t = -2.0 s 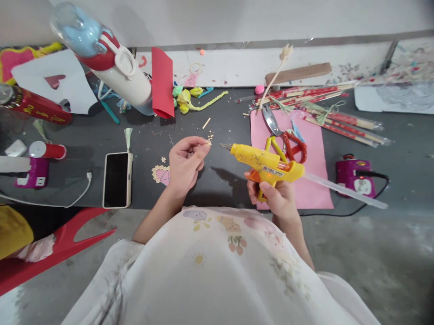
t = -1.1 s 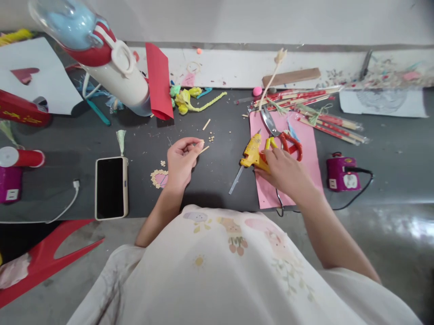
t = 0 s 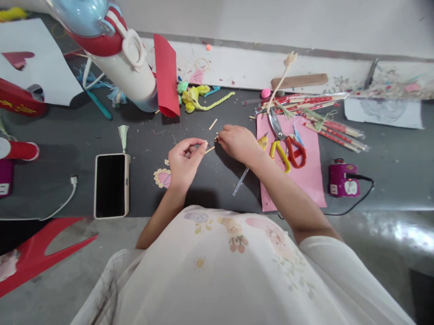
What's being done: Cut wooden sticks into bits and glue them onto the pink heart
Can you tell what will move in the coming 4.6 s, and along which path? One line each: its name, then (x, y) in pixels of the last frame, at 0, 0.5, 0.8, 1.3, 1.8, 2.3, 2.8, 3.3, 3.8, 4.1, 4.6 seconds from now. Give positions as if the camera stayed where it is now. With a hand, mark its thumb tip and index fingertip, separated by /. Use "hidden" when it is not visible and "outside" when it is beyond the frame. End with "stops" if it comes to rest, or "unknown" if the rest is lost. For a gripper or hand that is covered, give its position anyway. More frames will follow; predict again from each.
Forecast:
small cluster of wooden bits: (205, 143) (208, 144) (209, 145) (210, 146) (210, 146) (212, 145) (211, 145) (212, 145) (217, 148) (222, 153) (225, 153)
left hand: (207, 144)/(205, 143) (208, 145)/(205, 144) (209, 146)/(206, 145) (208, 148)/(206, 147) (208, 147)/(207, 146) (210, 149)/(208, 147) (209, 148)/(207, 146) (210, 145)/(207, 145) (219, 148)/(213, 150) (222, 154)/(218, 153) (220, 153)/(219, 152)
right hand: (222, 139)/(222, 142) (215, 142)/(215, 143) (213, 146)/(212, 147) (213, 146)/(212, 147) (212, 148)/(212, 145) (214, 147)/(214, 147) (212, 146)/(213, 146) (218, 146)/(217, 141) (227, 154)/(224, 150) (226, 154)/(224, 154) (227, 154)/(228, 154)

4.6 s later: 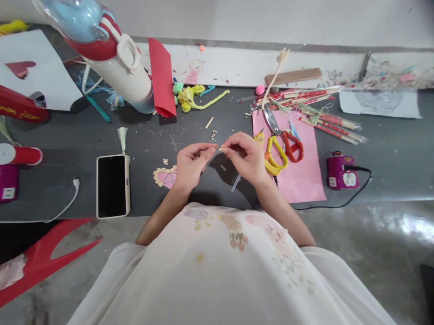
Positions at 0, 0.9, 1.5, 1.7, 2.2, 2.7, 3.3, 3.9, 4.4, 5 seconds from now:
left hand: (216, 149)/(215, 148) (220, 154)/(217, 153) (216, 157)/(218, 156) (216, 157)/(217, 156) (218, 158)/(218, 155) (219, 150)/(216, 153) (221, 150)/(216, 155) (220, 153)/(217, 154) stops
right hand: (223, 150)/(224, 150) (223, 154)/(220, 150) (221, 159)/(221, 154) (221, 158)/(221, 155) (221, 158)/(222, 155) (221, 154)/(220, 148) stops

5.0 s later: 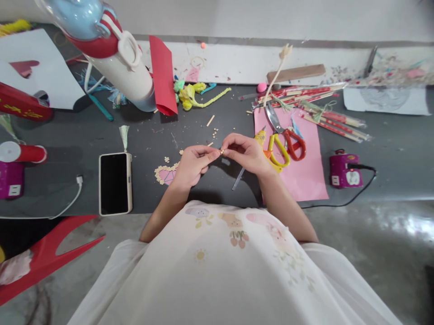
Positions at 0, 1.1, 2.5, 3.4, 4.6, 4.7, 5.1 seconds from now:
yellow hot glue gun: (261, 141) (261, 141) (259, 152) (273, 143) (246, 154) stops
small cluster of wooden bits: (222, 151) (219, 150) (217, 147) (211, 144) (207, 138) stops
left hand: (222, 153)/(219, 155) (222, 150)/(217, 155) (219, 148)/(216, 151) (211, 144)/(211, 148) (208, 139)/(206, 144) stops
right hand: (222, 152)/(223, 151) (219, 152)/(220, 150) (271, 156)/(273, 149) (268, 159)/(269, 148) (240, 164)/(232, 170) stops

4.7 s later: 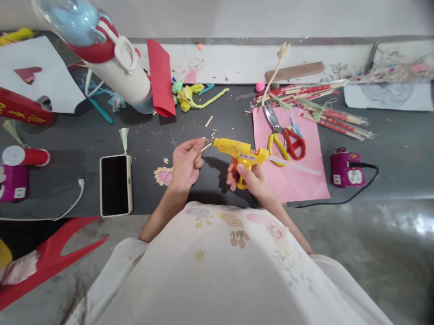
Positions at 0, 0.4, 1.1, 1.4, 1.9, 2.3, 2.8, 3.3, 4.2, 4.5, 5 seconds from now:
yellow hot glue gun: (243, 154) (245, 154) (252, 151) (259, 134) (253, 135) (251, 135) (253, 146) (247, 154) stops
small cluster of wooden bits: (205, 139) (206, 139) (210, 142) (226, 157) (227, 160) (217, 148) (209, 143) (204, 139) stops
left hand: (205, 140)/(204, 145) (206, 140)/(204, 145) (211, 142)/(210, 144) (227, 157)/(225, 161) (229, 159)/(226, 165) (218, 149)/(217, 151) (206, 143)/(207, 142) (203, 140)/(203, 140) (204, 141)/(206, 142) (204, 140)/(203, 140) (202, 140)/(202, 140)
right hand: (237, 164)/(231, 171) (238, 164)/(232, 172) (245, 161)/(234, 163) (233, 156)/(237, 144) (228, 157)/(232, 145) (231, 153)/(237, 142) (242, 158)/(236, 156) (241, 169)/(235, 170) (239, 170)/(234, 171) stops

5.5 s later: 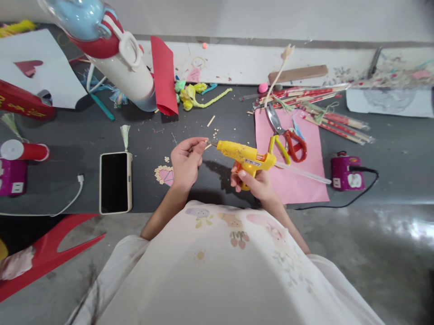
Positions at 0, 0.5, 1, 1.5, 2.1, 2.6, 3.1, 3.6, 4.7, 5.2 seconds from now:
yellow hot glue gun: (247, 156) (246, 156) (247, 157) (247, 157) (247, 157) (248, 156) (247, 157) (247, 157) (247, 158) (259, 155)
right hand: (238, 171)/(233, 172) (239, 171)/(234, 172) (238, 171)/(235, 174) (239, 171)/(236, 174) (239, 171)/(235, 174) (240, 171)/(234, 172) (239, 172)/(235, 174) (239, 172)/(236, 176) (238, 173)/(235, 177) (256, 166)/(258, 156)

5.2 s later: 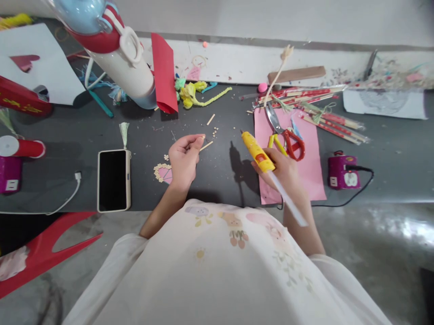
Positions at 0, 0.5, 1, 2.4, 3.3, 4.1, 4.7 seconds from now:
yellow hot glue gun: (258, 153) (257, 154) (254, 159) (255, 137) stops
small cluster of wooden bits: (203, 136) (205, 137) (207, 138) (213, 144) stops
left hand: (202, 136)/(202, 136) (204, 138)/(203, 138) (206, 139)/(206, 139) (213, 144)/(211, 146) (215, 146)/(213, 145) stops
right hand: (256, 164)/(257, 154) (265, 163)/(269, 154) (255, 144)/(255, 144) (219, 148)/(215, 146) (219, 150)/(217, 146) stops

